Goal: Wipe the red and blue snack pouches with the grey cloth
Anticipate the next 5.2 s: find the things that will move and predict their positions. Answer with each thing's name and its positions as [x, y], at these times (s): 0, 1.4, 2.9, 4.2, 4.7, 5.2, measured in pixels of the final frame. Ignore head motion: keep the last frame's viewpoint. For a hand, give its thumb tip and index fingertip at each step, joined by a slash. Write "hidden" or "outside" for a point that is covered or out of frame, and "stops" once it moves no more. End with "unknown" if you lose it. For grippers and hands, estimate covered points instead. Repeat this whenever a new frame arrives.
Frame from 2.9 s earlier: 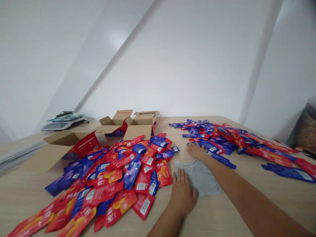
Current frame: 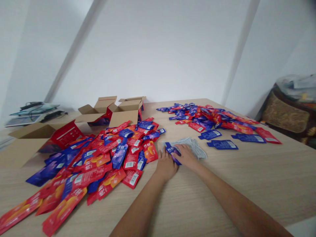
grey cloth: [190, 148] [179, 151] [184, 151] [189, 146] [182, 151] [182, 150]
blue snack pouch: [173, 152] [177, 139] [157, 151] stops
blue snack pouch: [223, 144] [223, 144] [223, 144] [179, 152] [192, 145] [186, 148]
left hand: [177, 162]/[175, 151] [176, 166]/[187, 163] [174, 165]/[185, 165] [178, 160]/[175, 151] [180, 162]/[178, 152] [180, 162]/[178, 152]
right hand: [173, 153]/[174, 145] [184, 141]/[176, 135] [187, 134]/[182, 130] [180, 151]/[185, 147] [191, 139]/[193, 139] [186, 150]/[187, 142]

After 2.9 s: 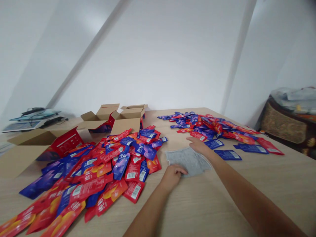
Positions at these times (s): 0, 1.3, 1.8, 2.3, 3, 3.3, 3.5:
grey cloth: [188, 161] [193, 156] [186, 162] [186, 160] [182, 158] [187, 158] [186, 160]
blue snack pouch: [228, 155] [184, 162] [196, 155] [190, 157] [192, 162] [184, 150] [184, 145]
left hand: [179, 176]/[190, 176] [182, 171]/[178, 161] [184, 173]/[182, 162] [185, 173]/[182, 162] [185, 179]/[196, 174] stops
right hand: [190, 144]/[185, 139] [184, 161]/[189, 157] [194, 148]/[196, 149] [190, 160]/[191, 151] [190, 159]/[188, 156] [188, 156]/[183, 152] [187, 149]/[183, 145]

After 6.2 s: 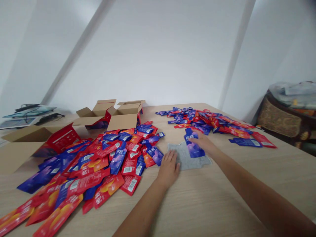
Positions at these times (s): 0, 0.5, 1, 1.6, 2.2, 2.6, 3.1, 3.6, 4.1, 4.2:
blue snack pouch: hidden [190, 149] [184, 155] [194, 150] [185, 146] [188, 152] [191, 162] [184, 141] [165, 131] [163, 136]
left hand: [180, 166]/[179, 156] [182, 169]/[177, 157] [184, 169]/[179, 156] [182, 169]/[178, 157] [185, 173]/[193, 171] [183, 174]/[192, 171] [182, 173]/[192, 171] [181, 174]/[191, 172] stops

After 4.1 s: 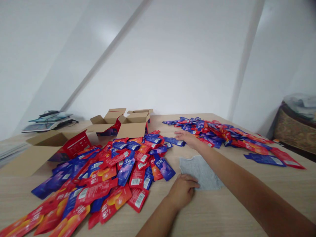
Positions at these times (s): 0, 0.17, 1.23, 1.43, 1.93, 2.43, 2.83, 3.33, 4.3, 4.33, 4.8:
grey cloth: [200, 172] [199, 172] [203, 173] [202, 171] [198, 171] [205, 170] [200, 173] [208, 168] [204, 169] [204, 169] [197, 168]
blue snack pouch: [175, 141] [173, 146] [155, 191] stops
red snack pouch: [206, 142] [206, 142] [192, 162] [189, 166] [207, 158] [196, 166] [206, 159] [195, 164] [199, 169] [199, 170] [192, 152]
left hand: [192, 190]/[203, 189] [191, 191]/[203, 188] [195, 184]/[197, 175] [187, 178]/[190, 175] [189, 179]/[188, 173] [190, 179]/[189, 172] [189, 181]/[190, 172] [195, 188]/[202, 187] [194, 189]/[203, 185] [194, 189]/[203, 185] [191, 189]/[201, 185]
right hand: [176, 139]/[175, 133] [174, 132]/[174, 128] unknown

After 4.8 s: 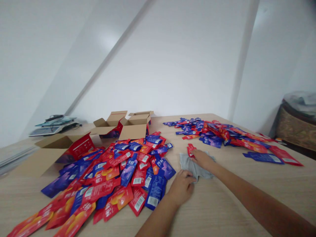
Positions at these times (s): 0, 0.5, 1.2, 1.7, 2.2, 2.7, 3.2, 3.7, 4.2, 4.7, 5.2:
grey cloth: [196, 167] [205, 172] [202, 170] [202, 170] [207, 165] [199, 169] [204, 165] [206, 169] [199, 164] [203, 174] [204, 170]
red snack pouch: [190, 137] [190, 140] [187, 137] [188, 140] [196, 173] [209, 164] [197, 166] [195, 161] [190, 157] [195, 148] [199, 169]
left hand: [191, 186]/[200, 182] [194, 189]/[202, 188] [193, 188]/[201, 185] [192, 186]/[200, 182] [191, 180]/[191, 169] [195, 182]/[191, 170] [194, 181]/[190, 170] [196, 186]/[201, 181] [198, 184]/[200, 190] [197, 185]/[200, 190] [200, 187]/[202, 191]
right hand: [192, 157]/[191, 152] [191, 138]/[190, 138] [189, 139]/[188, 134] [193, 141]/[192, 142] [195, 165]/[192, 159] [209, 158]/[208, 150] [198, 168]/[195, 160] [196, 164]/[191, 153] [193, 166]/[185, 162] [201, 150]/[194, 143] [208, 182]/[200, 172]

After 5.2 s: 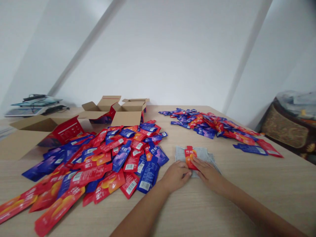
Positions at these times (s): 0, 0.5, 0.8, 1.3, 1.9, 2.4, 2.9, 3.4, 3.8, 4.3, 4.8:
grey cloth: [197, 159] [196, 163] [191, 164] [197, 160] [196, 157] [196, 157] [193, 154] [188, 157] [196, 154] [187, 157] [190, 164]
red snack pouch: [191, 158] [185, 141] [153, 121] [132, 142] stops
blue snack pouch: [205, 132] [205, 132] [205, 132] [202, 131] [208, 146] [205, 129] [180, 157] [192, 149] [181, 154] [191, 149] [182, 155]
left hand: [191, 174]/[192, 178] [190, 174]/[191, 178] [186, 167]/[190, 173] [188, 165]/[191, 172] [187, 171]/[189, 162] [187, 169]/[184, 159] [176, 166]/[177, 154] [179, 165]/[176, 157] [180, 165]/[177, 156] [180, 166]/[177, 156] [182, 171]/[188, 168]
right hand: [198, 170]/[191, 161] [188, 143]/[187, 145] [162, 120]/[157, 122] [199, 134]/[199, 130] [203, 140]/[208, 141] [210, 126]/[208, 122] [182, 152]/[179, 145] [194, 150]/[190, 144] [184, 150]/[178, 144] [195, 151]/[193, 143] [185, 160]/[184, 151]

